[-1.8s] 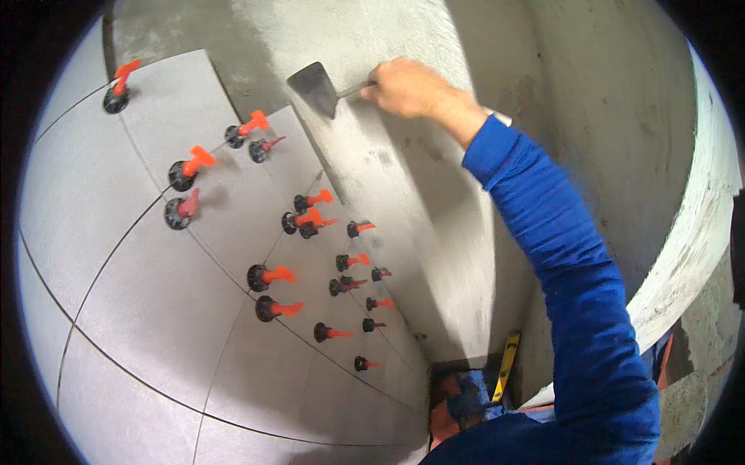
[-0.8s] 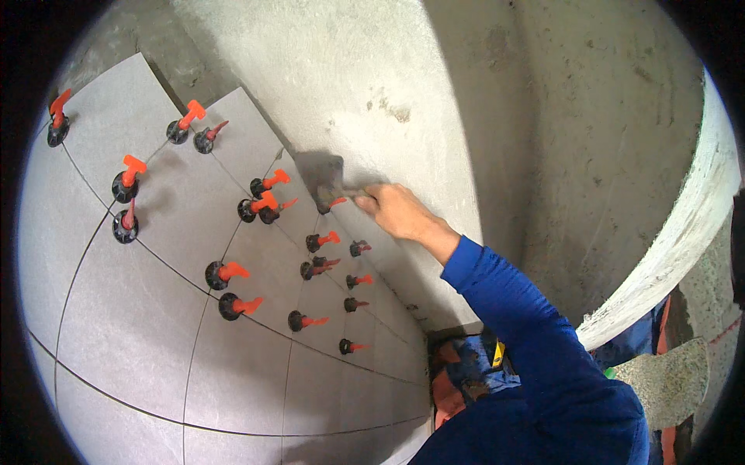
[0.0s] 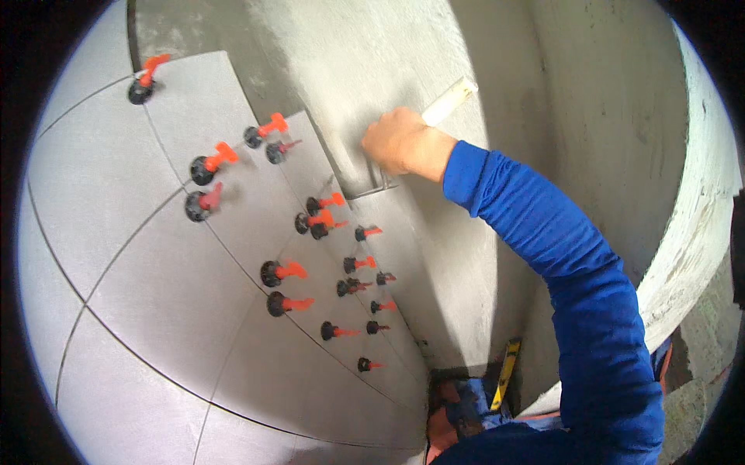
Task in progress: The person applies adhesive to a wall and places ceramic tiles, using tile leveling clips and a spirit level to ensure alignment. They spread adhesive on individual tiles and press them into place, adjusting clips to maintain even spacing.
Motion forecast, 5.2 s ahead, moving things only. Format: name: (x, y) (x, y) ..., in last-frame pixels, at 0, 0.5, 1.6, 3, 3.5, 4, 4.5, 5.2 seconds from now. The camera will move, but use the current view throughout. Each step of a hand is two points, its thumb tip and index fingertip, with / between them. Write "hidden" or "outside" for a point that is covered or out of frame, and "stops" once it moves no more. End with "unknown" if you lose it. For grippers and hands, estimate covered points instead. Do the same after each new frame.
trowel with blue and white handle: (387, 153) (361, 45) (357, 57) (318, 95) (357, 50) (351, 59) (358, 59) outside
right hand: (392, 155)/(389, 148) (368, 56)/(371, 43) (363, 65)/(366, 51) (309, 94)/(318, 98) (350, 61)/(352, 58) (349, 82)/(345, 77) (355, 71)/(358, 71) outside

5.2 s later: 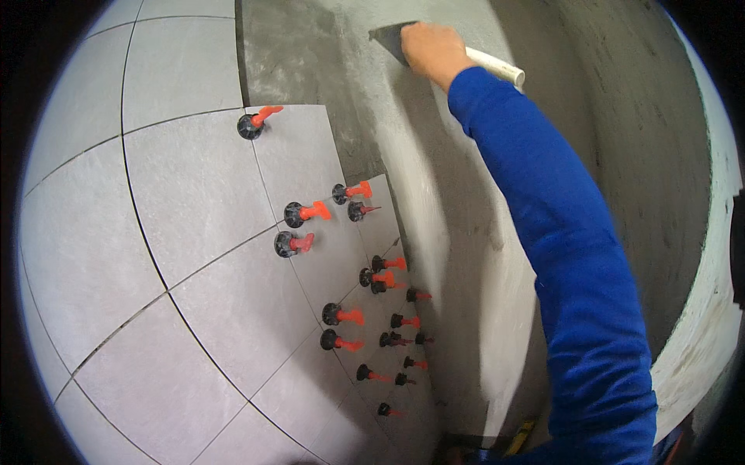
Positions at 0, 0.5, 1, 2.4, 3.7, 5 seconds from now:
trowel with blue and white handle: (424, 46) (409, 90) (486, 273) (354, 180) outside outside
right hand: (415, 46)/(416, 45) (403, 98)/(403, 99) (487, 284)/(499, 280) (360, 179)/(373, 164) outside outside

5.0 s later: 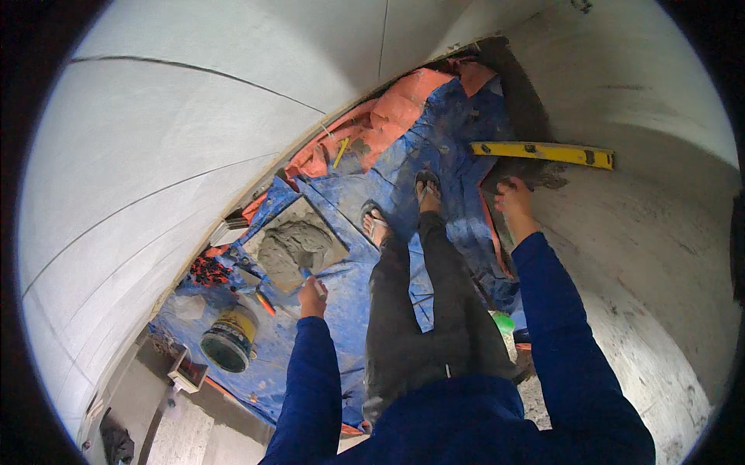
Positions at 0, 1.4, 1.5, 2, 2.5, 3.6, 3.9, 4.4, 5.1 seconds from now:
trowel with blue and white handle: (306, 273) (326, 258) (326, 258) hidden hidden hidden hidden hidden hidden
yellow spirit level: (541, 152) (566, 134) (575, 130) hidden hidden hidden hidden hidden hidden
left hand: (310, 275)/(313, 278) (355, 326)/(359, 328) (353, 328)/(353, 329) (639, 158)/(647, 114) unknown
right hand: (498, 184)/(506, 177) (550, 140)/(551, 141) (550, 137)/(551, 136) (677, 150)/(678, 146) unknown

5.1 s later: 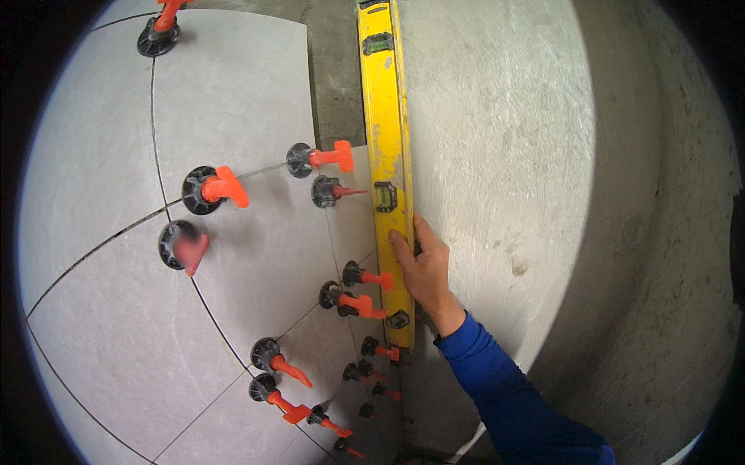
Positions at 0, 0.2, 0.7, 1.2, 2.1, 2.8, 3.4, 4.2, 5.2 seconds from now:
yellow spirit level: (387, 195) (387, 196) (421, 131) (412, 107) (380, 107) (348, 126) (356, 124) (384, 257) (400, 283)
right hand: (395, 235)/(403, 211) (394, 235)/(402, 211) (427, 175)/(436, 160) (420, 143)/(433, 133) (391, 140)/(405, 128) (364, 166)/(377, 148) (371, 167)/(385, 149) (395, 286)/(407, 267) (401, 316)/(410, 292)

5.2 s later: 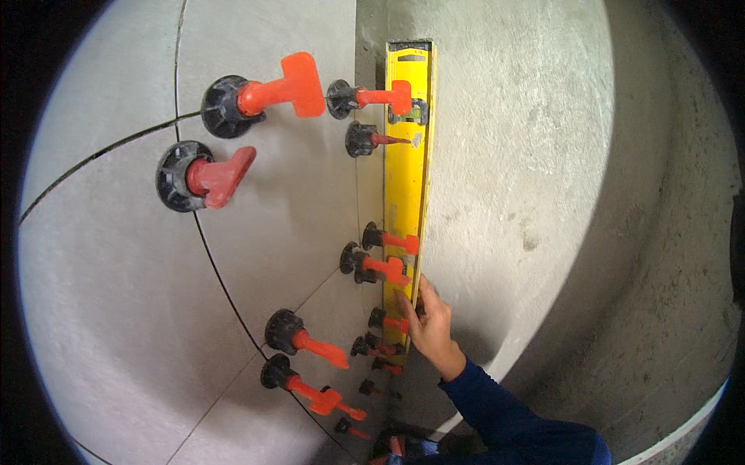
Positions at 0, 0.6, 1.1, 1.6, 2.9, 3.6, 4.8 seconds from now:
yellow spirit level: (402, 262) (386, 267) (373, 269) (396, 344) (355, 379) (331, 258) (359, 253)
right hand: (402, 296)/(412, 271) (397, 298)/(410, 275) (394, 299)/(407, 277) (430, 367)/(425, 345) (382, 409)/(379, 391) (340, 293)/(356, 267) (347, 289)/(356, 260)

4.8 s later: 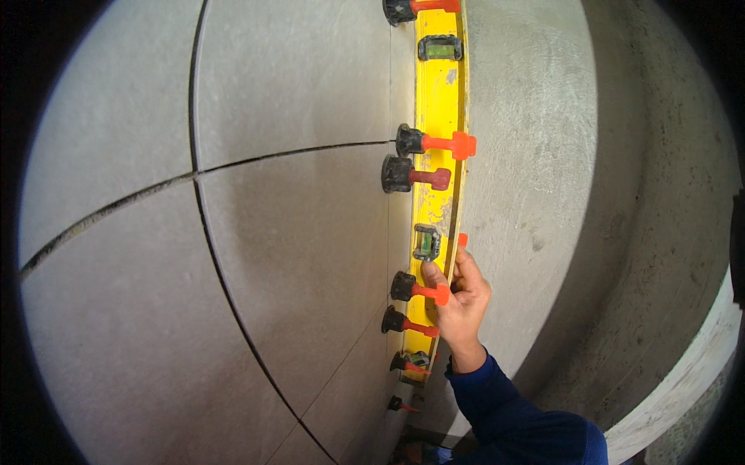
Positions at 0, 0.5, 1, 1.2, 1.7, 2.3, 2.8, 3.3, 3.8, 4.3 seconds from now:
yellow spirit level: (430, 242) (455, 247) (506, 394) (481, 425) (464, 464) (473, 456) stops
right hand: (428, 264)/(434, 243) (464, 276)/(479, 245) (507, 397)/(510, 383) (486, 420)/(491, 411) (480, 453)/(476, 446) outside outside outside outside outside

